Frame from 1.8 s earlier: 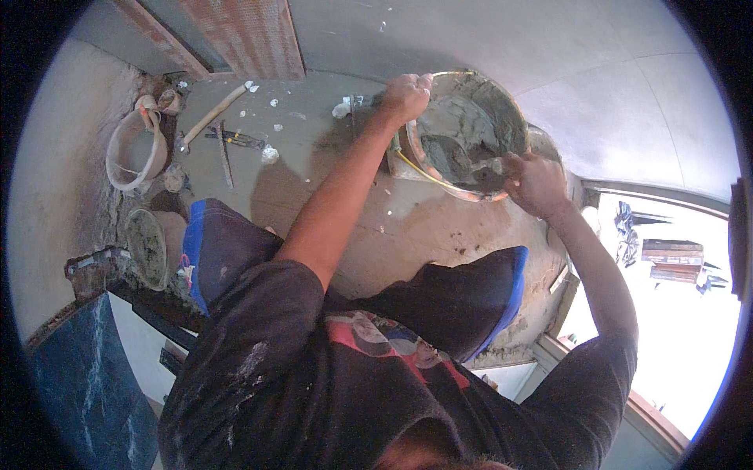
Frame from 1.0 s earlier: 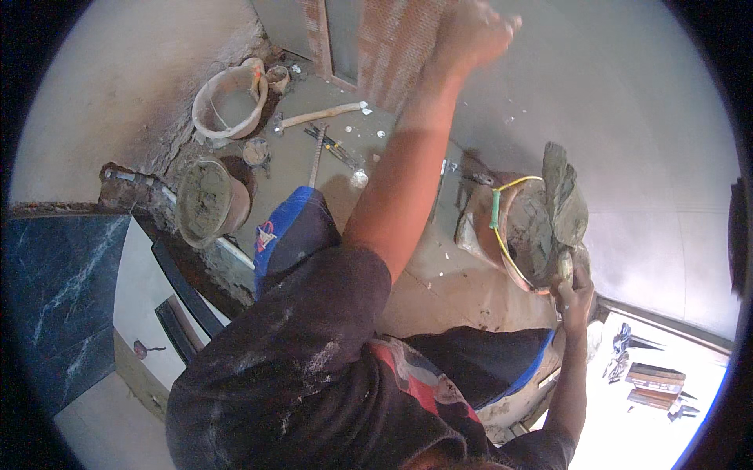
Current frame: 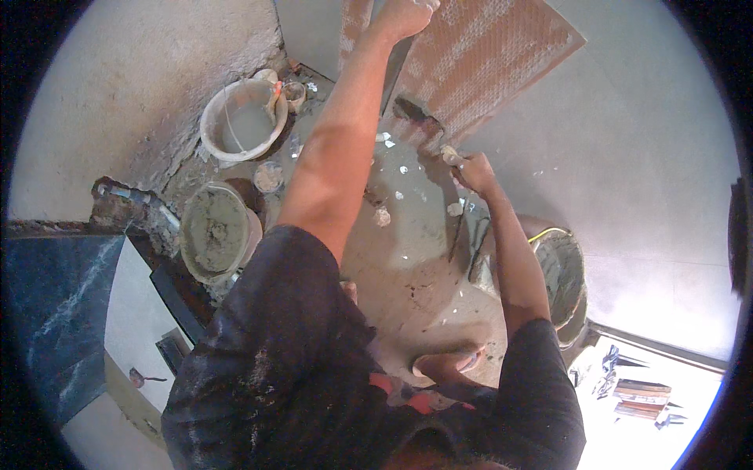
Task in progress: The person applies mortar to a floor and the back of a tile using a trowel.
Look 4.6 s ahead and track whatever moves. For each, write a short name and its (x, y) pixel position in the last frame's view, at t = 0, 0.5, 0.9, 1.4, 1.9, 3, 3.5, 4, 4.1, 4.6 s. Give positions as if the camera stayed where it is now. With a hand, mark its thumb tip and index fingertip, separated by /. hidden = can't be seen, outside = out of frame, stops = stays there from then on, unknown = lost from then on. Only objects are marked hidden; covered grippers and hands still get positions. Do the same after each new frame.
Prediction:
steel mortar trowel: (431, 129) (482, 87) (512, 46) (424, 144) (432, 98) (517, 19) (519, 16) (511, 5) (515, 5) (488, 31)
left hand: outside (426, 5)/outside (420, 5)/outside (433, 7)/(436, 4) (422, 7)/(430, 3) outside/(413, 8) outside/(418, 19) outside/(422, 15) outside/(420, 15) (421, 7)/(422, 15)
right hand: (450, 159)/(458, 175) (502, 116)/(500, 133) (523, 113)/(522, 119) (431, 171)/(442, 170) (446, 136)/(455, 142) (525, 78)/(529, 96) (541, 74)/(540, 98) (533, 59)/(534, 84) (539, 62)/(538, 87) (513, 92)/(511, 114)

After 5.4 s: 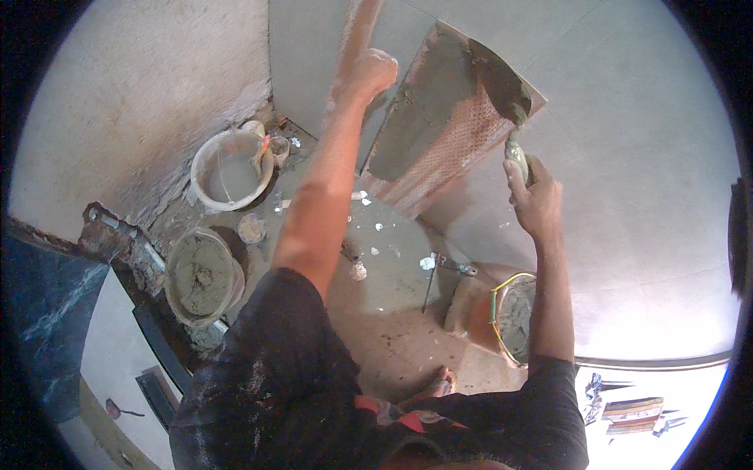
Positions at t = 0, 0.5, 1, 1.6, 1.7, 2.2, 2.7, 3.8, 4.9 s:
steel mortar trowel: (509, 100) (501, 58) (453, 90) (452, 104) (443, 94) (415, 163) (549, 291) (515, 326) (526, 251)
left hand: (385, 72)/(384, 71) (396, 56)/(390, 51) (415, 48)/(404, 40) (382, 46)/(386, 41) (381, 44)/(383, 41) (381, 56)/(388, 54) (406, 86)/(416, 85) (491, 286)/(491, 291) (419, 70)/(424, 72)
right hand: (506, 162)/(514, 164) (502, 118)/(506, 131) (466, 146)/(472, 164) (463, 157)/(467, 162) (463, 154)/(467, 166) (434, 194)/(440, 202) (558, 330)/(568, 317) (520, 348)/(524, 342) (526, 301)/(528, 289)

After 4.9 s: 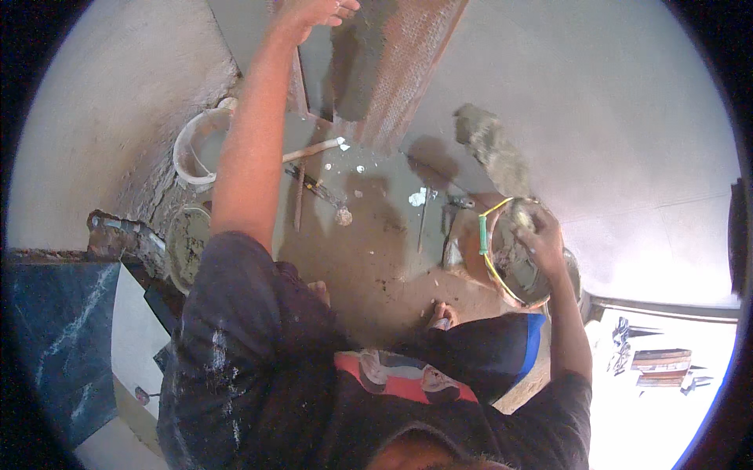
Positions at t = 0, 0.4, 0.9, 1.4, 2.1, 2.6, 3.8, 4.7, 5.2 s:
steel mortar trowel: (504, 167) (420, 79) (452, 18) outside outside (378, 140) (391, 129) (460, 36) (371, 146)
left hand: (329, 3)/(339, 3) (315, 11)/(317, 9) (299, 9)/(301, 8) (310, 13)/(312, 8) (294, 7)/(286, 10) (295, 1)/(292, 4) (295, 9)/(289, 14) (298, 9)/(293, 12) (285, 7)/(280, 12)
right hand: (512, 225)/(514, 211) (448, 124)/(453, 134) (477, 71)/(484, 81) (495, 38)/(504, 56) (494, 62)/(505, 61) (400, 167)/(411, 158) (410, 166)/(425, 158) (448, 99)/(473, 91) (392, 182)/(405, 172)

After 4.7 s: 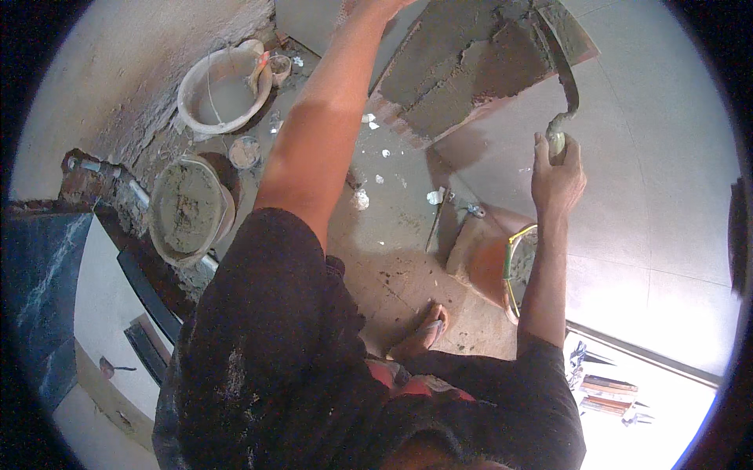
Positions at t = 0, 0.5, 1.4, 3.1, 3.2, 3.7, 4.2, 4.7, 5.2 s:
steel mortar trowel: (567, 88) (417, 140) (439, 133) (410, 146) (407, 144) (444, 111) (514, 68) (594, 75) (599, 86)
right hand: (537, 138)/(556, 139) (429, 182)/(443, 176) (444, 174)/(458, 173) (416, 176)/(428, 169) (415, 176)/(426, 170) (451, 153)/(465, 149) (514, 122)/(530, 123) (569, 135)/(585, 135) (577, 142)/(583, 143)

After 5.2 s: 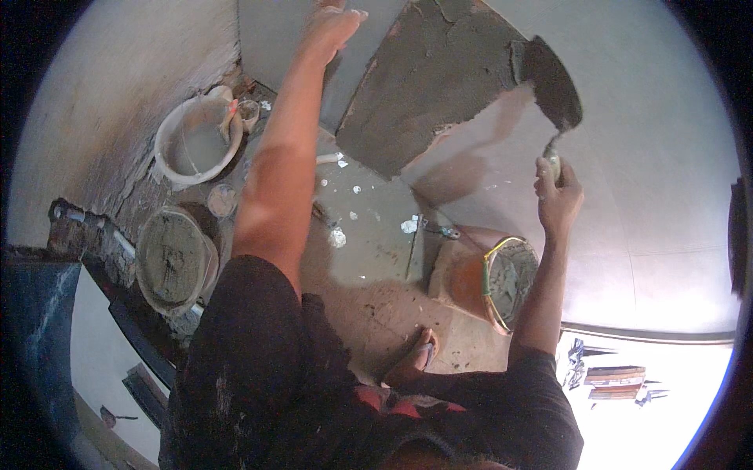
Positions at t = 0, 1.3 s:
steel mortar trowel: (558, 103) (334, 143)
left hand: (355, 15)/(351, 23) (330, 293)/(325, 289)
right hand: (541, 161)/(547, 160) (344, 166)/(356, 164)

